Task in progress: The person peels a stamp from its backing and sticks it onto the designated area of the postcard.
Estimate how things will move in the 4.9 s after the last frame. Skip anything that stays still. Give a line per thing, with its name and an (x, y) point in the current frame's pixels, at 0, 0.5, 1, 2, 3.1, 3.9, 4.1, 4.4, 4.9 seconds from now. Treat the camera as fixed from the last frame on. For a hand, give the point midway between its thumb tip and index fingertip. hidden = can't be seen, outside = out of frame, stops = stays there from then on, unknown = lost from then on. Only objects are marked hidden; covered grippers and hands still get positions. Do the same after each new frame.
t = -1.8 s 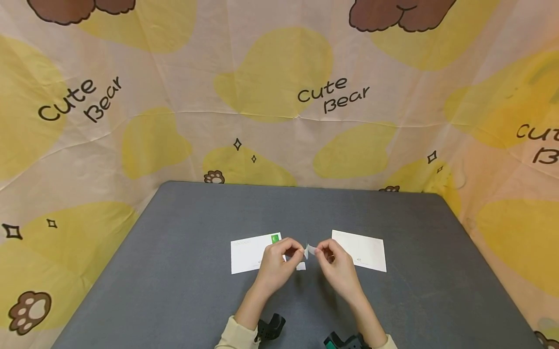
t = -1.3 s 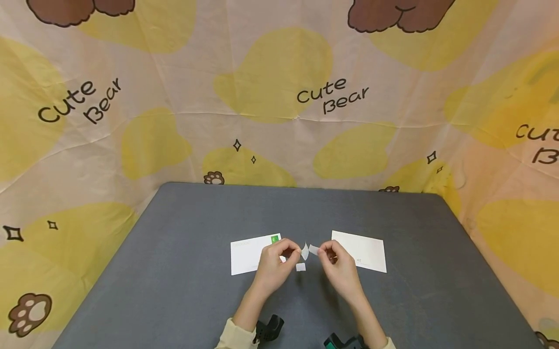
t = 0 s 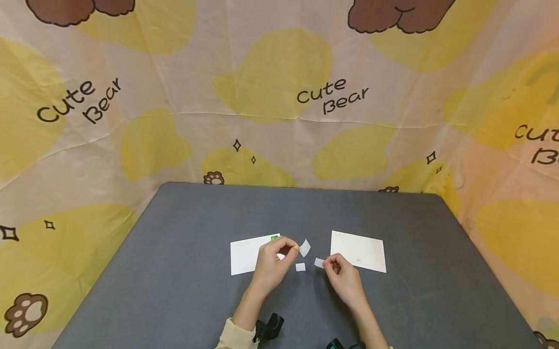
green postage stamp: (305, 248) (305, 246) (305, 247) (305, 248) (312, 258) (313, 260) (313, 259) (313, 254) (311, 253)
left hand: (294, 250) (295, 248) (295, 249) (295, 250) (303, 257) (304, 259) (303, 258) (301, 255) (301, 254)
right hand: (323, 265) (323, 272) (323, 274) (325, 265) (315, 252) stops

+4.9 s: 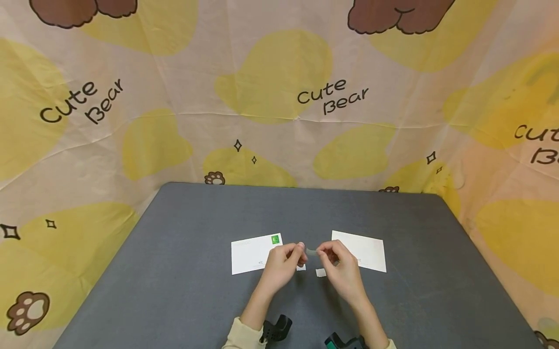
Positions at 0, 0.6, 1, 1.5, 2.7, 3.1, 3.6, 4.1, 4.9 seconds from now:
green postage stamp: (312, 252) (312, 254) (311, 250) (306, 247) (311, 252) (312, 254) (315, 257) (317, 258) (326, 260)
right hand: (315, 254) (314, 256) (314, 255) (312, 255) (314, 257) (316, 256) (318, 255) (321, 255) (330, 258)

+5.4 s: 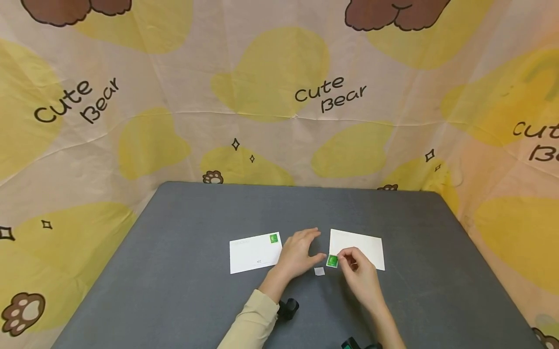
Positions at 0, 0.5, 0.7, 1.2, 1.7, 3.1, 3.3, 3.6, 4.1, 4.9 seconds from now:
green postage stamp: (333, 261) (344, 260) (347, 260) (353, 260) (356, 260) (372, 252) (375, 249) (377, 247) (378, 242) (378, 243)
left hand: (320, 245) (329, 246) (331, 246) (338, 246) (338, 246) unknown
right hand: (337, 259) (349, 259) (352, 259) (358, 258) (362, 259) (377, 250) (380, 248) (381, 245) stops

